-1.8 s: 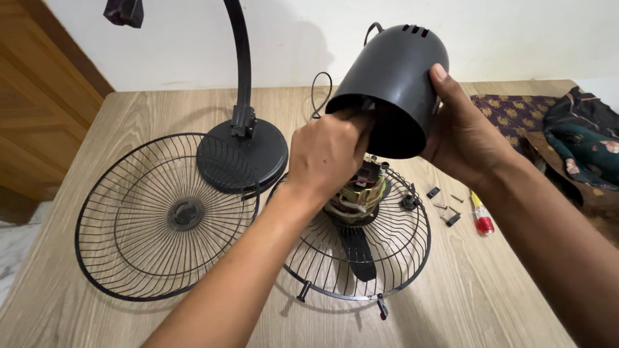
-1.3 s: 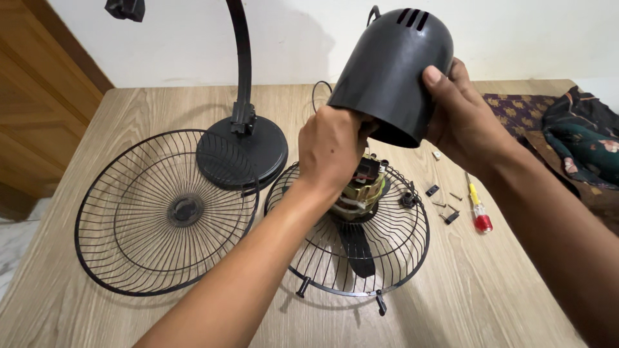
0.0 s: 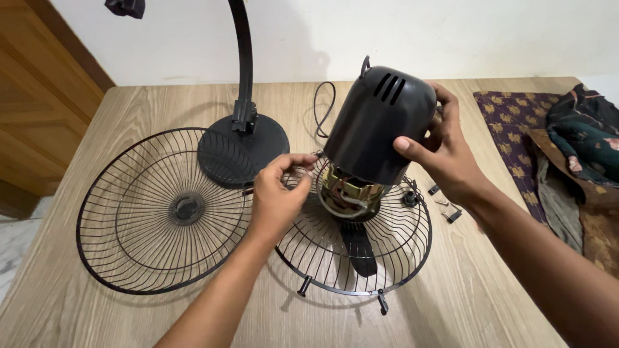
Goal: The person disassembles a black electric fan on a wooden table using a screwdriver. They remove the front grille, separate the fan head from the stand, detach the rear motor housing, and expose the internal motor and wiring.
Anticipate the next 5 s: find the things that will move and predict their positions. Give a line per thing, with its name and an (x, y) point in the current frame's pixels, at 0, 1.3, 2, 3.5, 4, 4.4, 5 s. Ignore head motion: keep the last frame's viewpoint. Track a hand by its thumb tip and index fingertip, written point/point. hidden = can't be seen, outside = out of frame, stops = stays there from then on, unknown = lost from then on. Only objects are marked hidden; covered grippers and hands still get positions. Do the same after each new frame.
black motor housing: (380, 124) (373, 146) (373, 152) (363, 165) (362, 165) (363, 171) (353, 176)
left hand: (308, 173)/(314, 158) (322, 175)/(324, 177) (323, 188)/(323, 181) (366, 209)/(337, 142) (360, 211)/(334, 143) (360, 213)/(333, 146) (347, 242)/(323, 160)
right hand: (398, 144)/(428, 87) (382, 171)/(422, 99) (381, 187)/(417, 106) (366, 207)/(405, 131) (376, 208)/(388, 114) (382, 202)/(345, 123) (368, 203)/(344, 124)

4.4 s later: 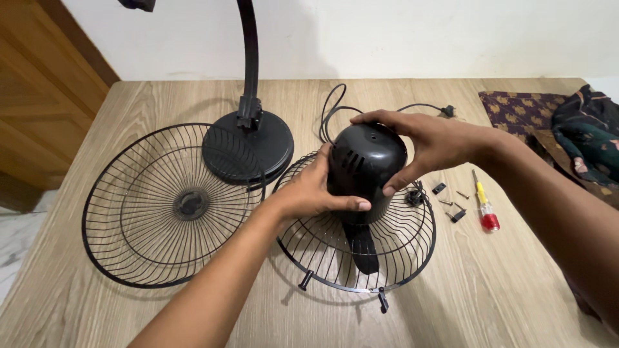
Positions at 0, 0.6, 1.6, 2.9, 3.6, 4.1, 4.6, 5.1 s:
black motor housing: (367, 168) (357, 173) (344, 174) (369, 167) (384, 167) (376, 164) stops
fan motor with rear grille: (355, 219) (353, 221) (350, 221) (362, 221) (372, 218) (373, 212) (374, 211) (370, 213)
small white washer: (444, 149) (444, 149) (444, 149) (444, 149) (444, 149) (443, 148) (443, 149) (435, 105)
left hand: (364, 211)/(336, 143) (350, 239)/(325, 157) (344, 241)/(313, 168) (390, 165)/(347, 122) (407, 170)/(370, 125) (396, 167)/(361, 126) (398, 167)/(361, 126) (402, 170)/(364, 127)
right hand: (386, 200)/(349, 119) (372, 200)/(348, 121) (348, 212)/(352, 121) (390, 206)/(400, 126) (459, 158)/(458, 159) (446, 150)/(441, 145) (443, 152)/(446, 151) (446, 108)/(435, 107)

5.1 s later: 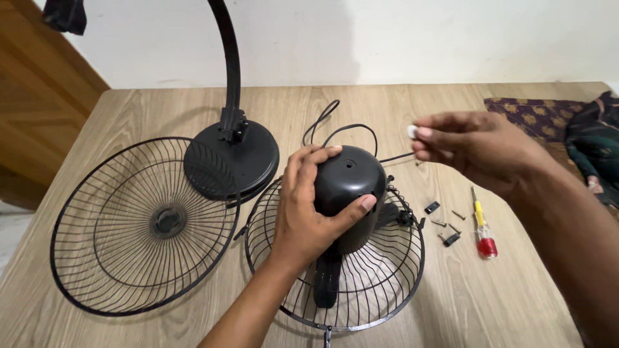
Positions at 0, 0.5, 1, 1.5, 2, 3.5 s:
fan motor with rear grille: (335, 249) (329, 254) (325, 249) stops
small white washer: (412, 131) (349, 169) (342, 164) (331, 162) (324, 160) (329, 156)
short metal screw: (420, 163) hidden hidden hidden hidden (417, 180)
left hand: (373, 202)/(335, 152) (360, 182)/(340, 155) (366, 195)/(341, 151) (360, 195)/(343, 158) (355, 193)/(340, 165) (356, 187)/(342, 165)
right hand: (430, 131)/(419, 128) (369, 158)/(369, 157) (363, 160)/(371, 153) (350, 165)/(359, 156) (402, 143)/(406, 142) (422, 181)/(422, 182)

